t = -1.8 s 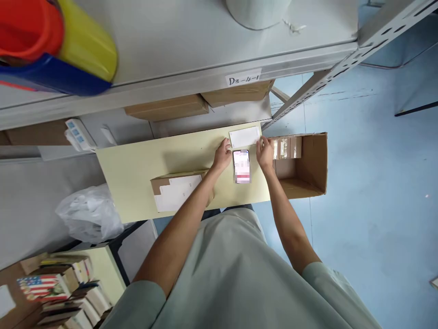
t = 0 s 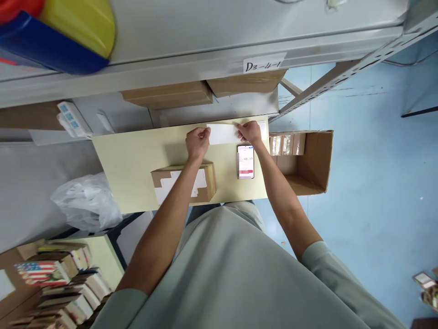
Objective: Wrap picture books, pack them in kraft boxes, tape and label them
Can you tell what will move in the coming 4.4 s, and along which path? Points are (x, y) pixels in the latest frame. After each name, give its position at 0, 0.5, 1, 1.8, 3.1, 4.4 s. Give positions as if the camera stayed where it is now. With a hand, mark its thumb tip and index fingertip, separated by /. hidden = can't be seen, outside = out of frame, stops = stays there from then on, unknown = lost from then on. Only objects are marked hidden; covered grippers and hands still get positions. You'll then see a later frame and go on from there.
white adhesive label: (223, 134) (222, 135) (226, 153) (238, 209) (174, 270) outside
right hand: (232, 121)/(239, 132) (231, 123)/(239, 132) (231, 125)/(239, 131) (246, 201)/(246, 197) (190, 254)/(208, 238) outside

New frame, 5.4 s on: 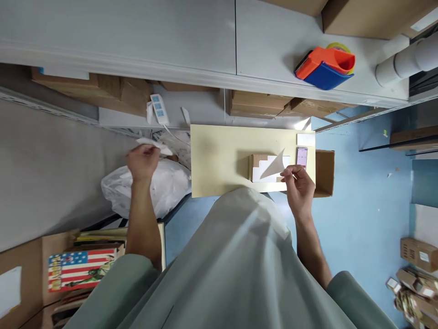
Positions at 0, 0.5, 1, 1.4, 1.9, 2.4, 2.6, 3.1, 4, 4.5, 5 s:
white adhesive label: (274, 166) (281, 162) (295, 165) (297, 164) (293, 165) (287, 168) (287, 169) (279, 178) (270, 167) stops
right hand: (287, 170)/(284, 175) (297, 166)/(293, 171) (297, 167)/(295, 171) (294, 174)/(292, 176) (301, 174)/(298, 177) (300, 173)/(295, 176) (301, 173)/(296, 178) (292, 179)/(290, 184) (281, 167)/(282, 171) (280, 168)/(281, 172) (279, 164)/(279, 167)

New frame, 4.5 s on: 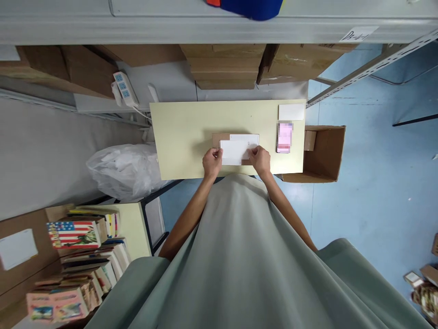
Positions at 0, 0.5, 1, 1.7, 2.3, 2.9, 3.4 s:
right hand: (249, 150)/(251, 155) (248, 146)/(249, 149) (240, 141)/(240, 145) (226, 143)/(226, 147) (222, 147)/(226, 152) (248, 140)/(252, 149) (259, 150)/(262, 153)

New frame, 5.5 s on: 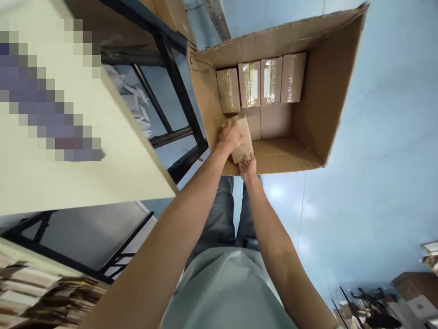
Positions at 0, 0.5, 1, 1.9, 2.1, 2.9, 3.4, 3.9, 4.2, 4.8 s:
small kraft box with white labels: (240, 140) (232, 125) (232, 125) (232, 125) (232, 125) hidden hidden hidden hidden hidden
left hand: (242, 135)/(236, 121) (237, 120)/(232, 111) (242, 140)/(242, 138) outside/(138, 322) outside outside outside outside outside outside

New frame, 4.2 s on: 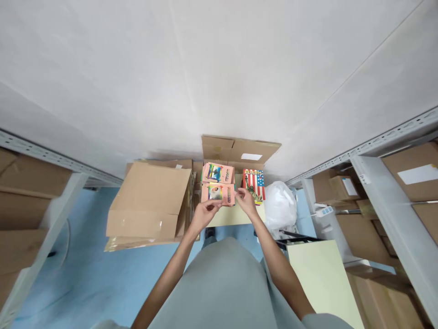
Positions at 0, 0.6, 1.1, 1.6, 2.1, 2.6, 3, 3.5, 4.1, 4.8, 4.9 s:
pink picture book with a tree cover: (218, 173) (220, 174) (230, 170) (293, 214) (372, 296) outside outside (412, 323) outside outside outside
left hand: (222, 203)/(223, 203) (212, 174)/(213, 164) (222, 170)/(225, 162) (280, 207)/(277, 206) (364, 295)/(345, 284) outside outside/(389, 312) (415, 326)/(394, 311) (402, 323)/(389, 296) (414, 318)/(405, 312) (413, 316)/(406, 316)
right hand: (233, 191)/(235, 189) (228, 176)/(226, 174) (238, 169)/(240, 162) (311, 207)/(308, 201) (404, 301)/(397, 290) outside outside outside/(411, 326) outside outside outside

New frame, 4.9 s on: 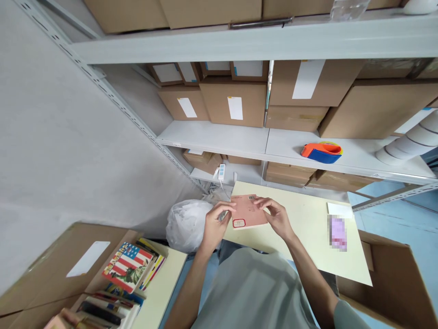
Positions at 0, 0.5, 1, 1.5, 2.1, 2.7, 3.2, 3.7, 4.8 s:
pink picture book with a tree cover: (248, 211) (250, 205) (245, 207) (256, 201) (243, 203) (233, 206) (248, 216) (242, 198) (242, 198)
left hand: (232, 210)/(234, 212) (236, 209)/(237, 207) (236, 204)/(235, 210) (252, 214)/(257, 214) (235, 207)/(233, 205) (231, 207)/(229, 202) (236, 219)/(241, 211) (205, 206)/(204, 199) (201, 225)/(200, 224)
right hand: (260, 209)/(261, 210) (263, 202)/(260, 200) (257, 202)/(258, 210) (255, 207)/(257, 206) (254, 204)/(255, 204) (244, 210)/(241, 209) (253, 215)/(253, 215) (235, 207)/(237, 208) (197, 216)/(198, 218)

